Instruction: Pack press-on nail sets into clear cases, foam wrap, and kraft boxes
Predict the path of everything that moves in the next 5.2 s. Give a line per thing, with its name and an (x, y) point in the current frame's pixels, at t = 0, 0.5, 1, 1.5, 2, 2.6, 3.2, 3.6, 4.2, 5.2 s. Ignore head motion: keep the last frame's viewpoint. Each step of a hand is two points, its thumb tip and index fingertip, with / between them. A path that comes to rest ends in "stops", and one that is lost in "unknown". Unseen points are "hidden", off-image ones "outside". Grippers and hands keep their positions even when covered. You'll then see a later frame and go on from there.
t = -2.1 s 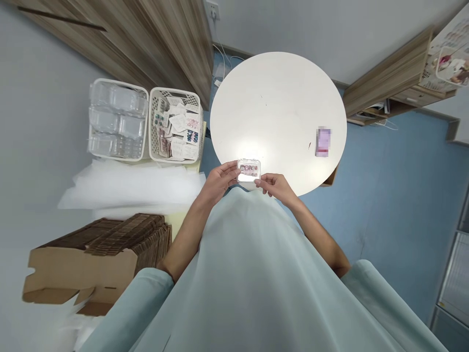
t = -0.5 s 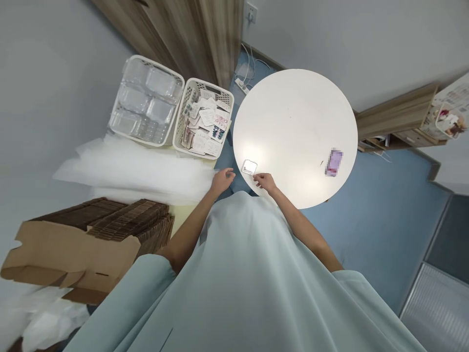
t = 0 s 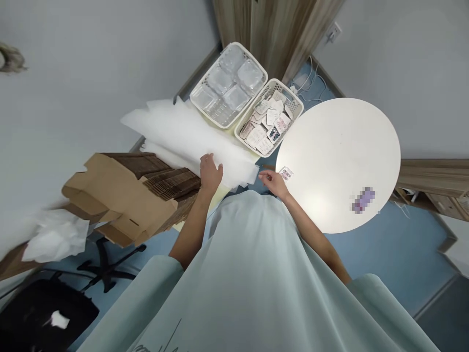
white foam wrap strip: (191, 143) (190, 139) (196, 142) (307, 163) (320, 179) (305, 174) (309, 171) (310, 169) (312, 169) (313, 172)
left hand: (223, 164)/(216, 153) (215, 161)/(218, 160) (242, 174)/(249, 171) (313, 185)/(295, 169) (329, 203)/(328, 196) (302, 193)/(305, 184) (298, 189)/(296, 182) (296, 190)/(293, 183) (310, 192)/(302, 186) (314, 190)/(317, 184)
right hand: (259, 176)/(259, 175) (244, 174)/(243, 173) (241, 173)/(246, 168) (350, 202)/(344, 201) (347, 205)/(341, 206) (320, 184)/(322, 184) (341, 170)/(336, 171) unknown

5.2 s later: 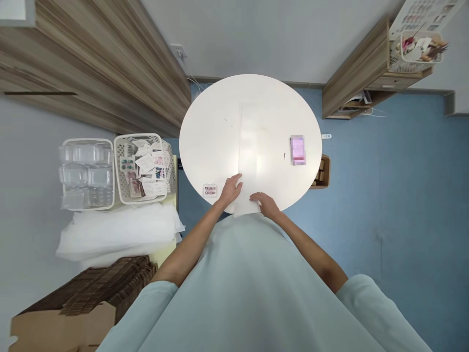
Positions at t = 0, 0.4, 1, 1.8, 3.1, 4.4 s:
white foam wrap strip: (248, 161) (248, 179) (238, 161) (237, 155) stops
left hand: (241, 183)/(243, 175) (238, 183)/(241, 189) (236, 190)/(236, 188) (233, 186)/(233, 184) stops
right hand: (257, 204)/(248, 202) (252, 180)/(256, 184) (242, 151)/(246, 154) (240, 141)/(242, 145) (239, 173)/(237, 165) (243, 195)/(238, 184)

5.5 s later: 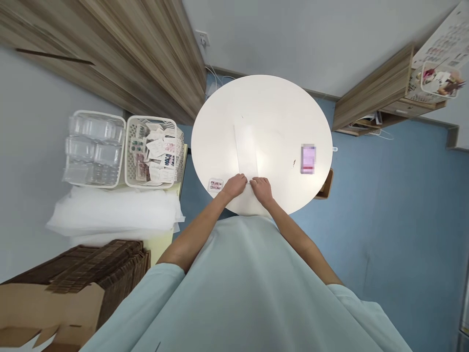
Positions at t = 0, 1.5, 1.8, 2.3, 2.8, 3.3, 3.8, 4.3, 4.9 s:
white foam wrap strip: (246, 156) (244, 221) (235, 224) (233, 221) (234, 210) (233, 210) (229, 241) (238, 243) (239, 241)
left hand: (242, 183)/(245, 186) (243, 212)/(243, 212) (236, 218)/(237, 217) (224, 210)/(223, 208) (220, 188)/(223, 185) (229, 200)/(227, 194) (236, 218)/(232, 210) (242, 227)/(238, 227) (242, 219)/(235, 223)
right hand: (253, 184)/(249, 182) (250, 216)/(248, 210) (239, 219)/(237, 216) (249, 220)/(249, 216) (257, 211)/(254, 213) (250, 217)/(246, 220) (234, 223)/(232, 216) (240, 223)/(242, 225) (242, 217)/(243, 222)

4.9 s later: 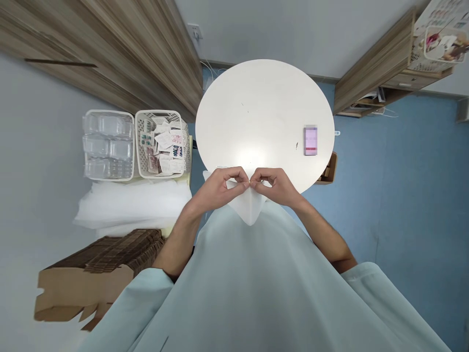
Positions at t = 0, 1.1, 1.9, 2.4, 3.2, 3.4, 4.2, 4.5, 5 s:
white foam wrap strip: (250, 204) (251, 206) (257, 214) (260, 203) (257, 212) (257, 213) (259, 205) (260, 213) (262, 220)
left hand: (251, 184)/(245, 190) (260, 192)/(252, 197) (259, 204)/(255, 209) (259, 185)/(257, 193) (259, 203)/(255, 207) (259, 204)/(254, 208) (257, 190)/(252, 197) (261, 206)/(258, 208) (262, 217)/(255, 218)
right hand: (250, 184)/(252, 189) (253, 186)/(255, 189) (259, 201)/(265, 208) (261, 183)/(266, 192) (259, 200)/(270, 203) (258, 203)/(273, 204) (256, 198)/(264, 200) (259, 209)/(267, 208) (263, 214)/(273, 216)

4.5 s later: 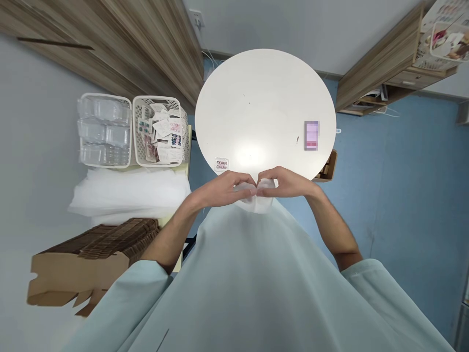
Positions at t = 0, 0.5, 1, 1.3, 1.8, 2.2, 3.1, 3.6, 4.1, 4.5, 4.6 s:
white foam wrap strip: (258, 200) (260, 208) (265, 201) (264, 199) (265, 202) (267, 210) (267, 198) (265, 187) (268, 189) (275, 182) (278, 180)
left hand: (259, 192)/(256, 196) (260, 203)/(252, 206) (259, 189)/(251, 195) (256, 181)/(251, 187) (259, 199)/(246, 203) (256, 202)/(244, 207) (258, 194)/(239, 196) (259, 187)/(251, 194) (257, 175)/(252, 186) (264, 185)/(251, 196) (265, 186)/(252, 195)
right hand: (257, 196)/(265, 196) (261, 202)/(271, 204) (258, 190)/(259, 197) (259, 183)/(257, 190) (255, 194)/(265, 198) (255, 206)/(269, 205) (257, 199)/(265, 196) (253, 188)/(259, 194) (256, 175)/(266, 189) (261, 187)/(264, 188) (262, 186)/(265, 188)

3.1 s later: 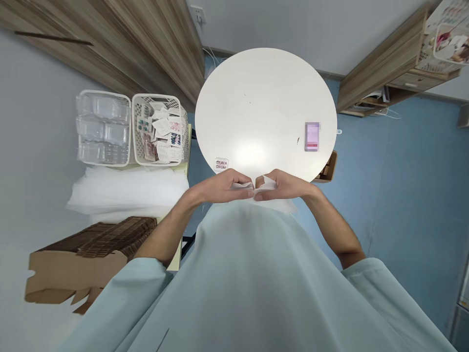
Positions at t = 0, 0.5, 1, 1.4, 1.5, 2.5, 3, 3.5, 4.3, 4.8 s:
white foam wrap strip: (267, 201) (264, 190) (268, 191) (275, 185) (277, 183) (231, 180) (190, 192) (205, 184) (235, 169) (266, 156)
torn piece of white foam wrap: hidden hidden hidden hidden (252, 186) (202, 176) (112, 189) (106, 200) hidden hidden
left hand: (257, 197)/(238, 198) (258, 190)/(251, 196) (257, 177)/(252, 189) (263, 188)/(250, 198) (265, 189)/(251, 198) (194, 156)/(193, 158) (95, 189)/(93, 183) (83, 203)/(60, 207) (231, 173)/(233, 166) (257, 155)/(257, 157)
right hand: (256, 202)/(264, 199) (253, 191)/(259, 196) (256, 178)/(266, 192) (260, 189)/(264, 191) (261, 188)/(265, 190) (217, 192)/(220, 173) (155, 191)/(160, 186) unknown

